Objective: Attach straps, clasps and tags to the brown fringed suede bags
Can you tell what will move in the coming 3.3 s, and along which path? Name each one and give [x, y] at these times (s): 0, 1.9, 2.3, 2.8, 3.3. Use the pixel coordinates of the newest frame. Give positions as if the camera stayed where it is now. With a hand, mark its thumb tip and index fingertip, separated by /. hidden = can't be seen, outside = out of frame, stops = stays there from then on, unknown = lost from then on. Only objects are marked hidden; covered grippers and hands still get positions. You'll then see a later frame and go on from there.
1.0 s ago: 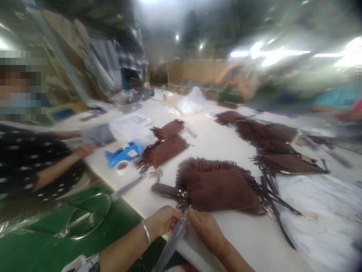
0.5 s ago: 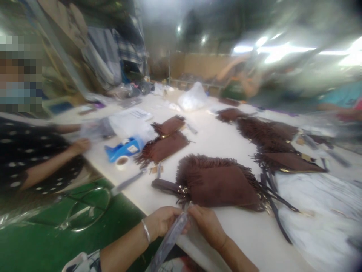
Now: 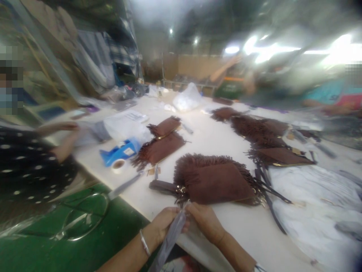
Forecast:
long plastic-sleeved strap: [170, 240] hidden hidden hidden [173, 209]
right hand: [191, 213]/[189, 215] [204, 213]/[205, 213] [211, 211]/[210, 212] [233, 205]/[234, 192] [222, 184]/[223, 186]

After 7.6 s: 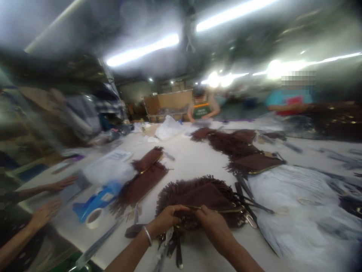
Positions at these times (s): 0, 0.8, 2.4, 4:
left hand: [178, 225]/[191, 211] [178, 226]/[191, 209] [178, 224]/[182, 215] unknown
right hand: [203, 219]/[198, 219] [197, 222]/[191, 219] [193, 222]/[189, 224] [198, 216]/[194, 214]

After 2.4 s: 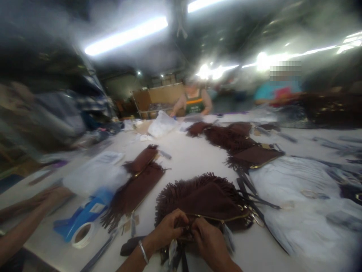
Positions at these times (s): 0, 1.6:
right hand: [199, 231]/[195, 234] [205, 225]/[200, 223]

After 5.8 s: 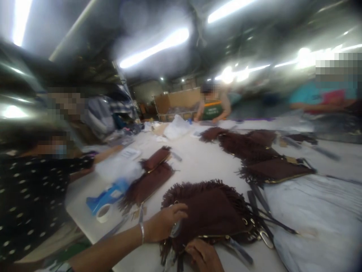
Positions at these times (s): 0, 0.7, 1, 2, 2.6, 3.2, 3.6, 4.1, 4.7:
coiled plastic-wrapped strap with gold clasps: [177, 225] [174, 227] [176, 234] [178, 238] [167, 233] stops
left hand: [174, 224]/[188, 217] [175, 240]/[178, 212] [178, 249]/[182, 229] [180, 233]/[183, 232] [186, 237]/[189, 238] [183, 239]/[186, 241] [182, 240]/[186, 244] [183, 242]/[186, 245] [184, 242]/[187, 247]
right hand: [190, 247]/[188, 256] [185, 243]/[182, 244] [188, 240]/[188, 249] [186, 239]/[185, 240] unknown

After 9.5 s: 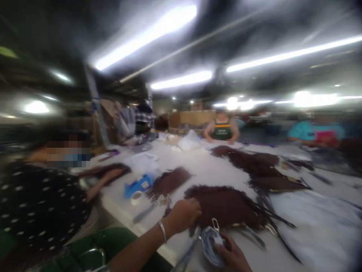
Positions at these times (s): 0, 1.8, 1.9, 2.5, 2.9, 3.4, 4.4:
brown fringed suede bag: [223, 209] [227, 203] [226, 202] [226, 202] [225, 203] [222, 205] [223, 201]
coiled plastic-wrapped strap with gold clasps: hidden [231, 229] [229, 227] [221, 220] hidden hidden hidden
left hand: [204, 214]/[201, 217] [211, 212]/[213, 212] [210, 210]/[212, 211] [211, 209]/[214, 208] [213, 212]/[216, 211] [216, 221]/[218, 211] [240, 220]/[247, 217]

